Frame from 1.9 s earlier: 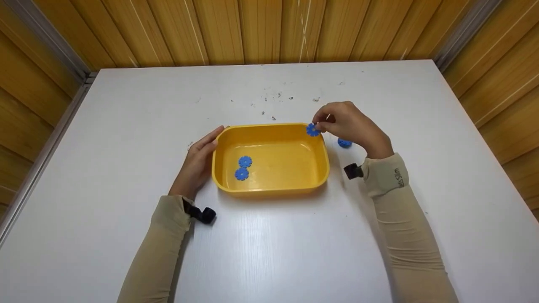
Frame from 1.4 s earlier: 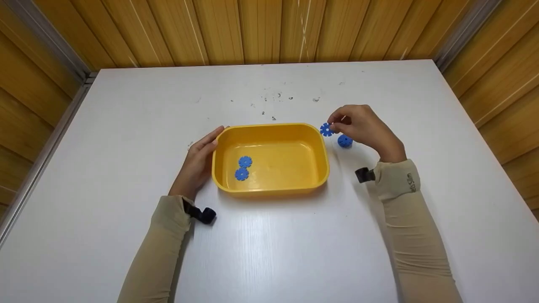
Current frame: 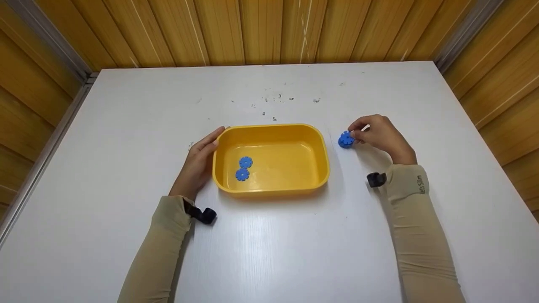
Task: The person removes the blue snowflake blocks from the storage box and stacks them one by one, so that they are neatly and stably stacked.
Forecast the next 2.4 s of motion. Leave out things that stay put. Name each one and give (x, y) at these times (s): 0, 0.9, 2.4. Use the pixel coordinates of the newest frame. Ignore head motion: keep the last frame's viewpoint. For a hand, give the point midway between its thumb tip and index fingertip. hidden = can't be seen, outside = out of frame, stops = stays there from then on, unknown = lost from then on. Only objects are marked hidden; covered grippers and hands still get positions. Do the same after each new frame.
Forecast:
right hand: (355, 135) (356, 137) (334, 128)

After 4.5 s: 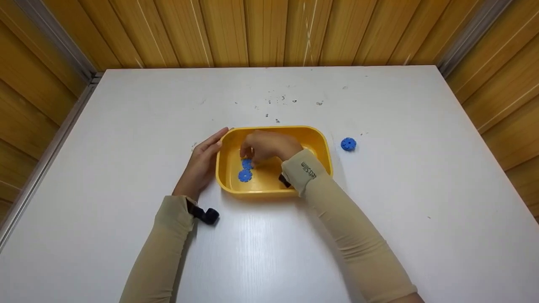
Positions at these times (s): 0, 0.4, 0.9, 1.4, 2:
blue snowflake block: (248, 164) (249, 167) (253, 167) (259, 165) (269, 155)
right hand: (252, 166) (253, 170) (257, 170) (262, 165) (272, 155)

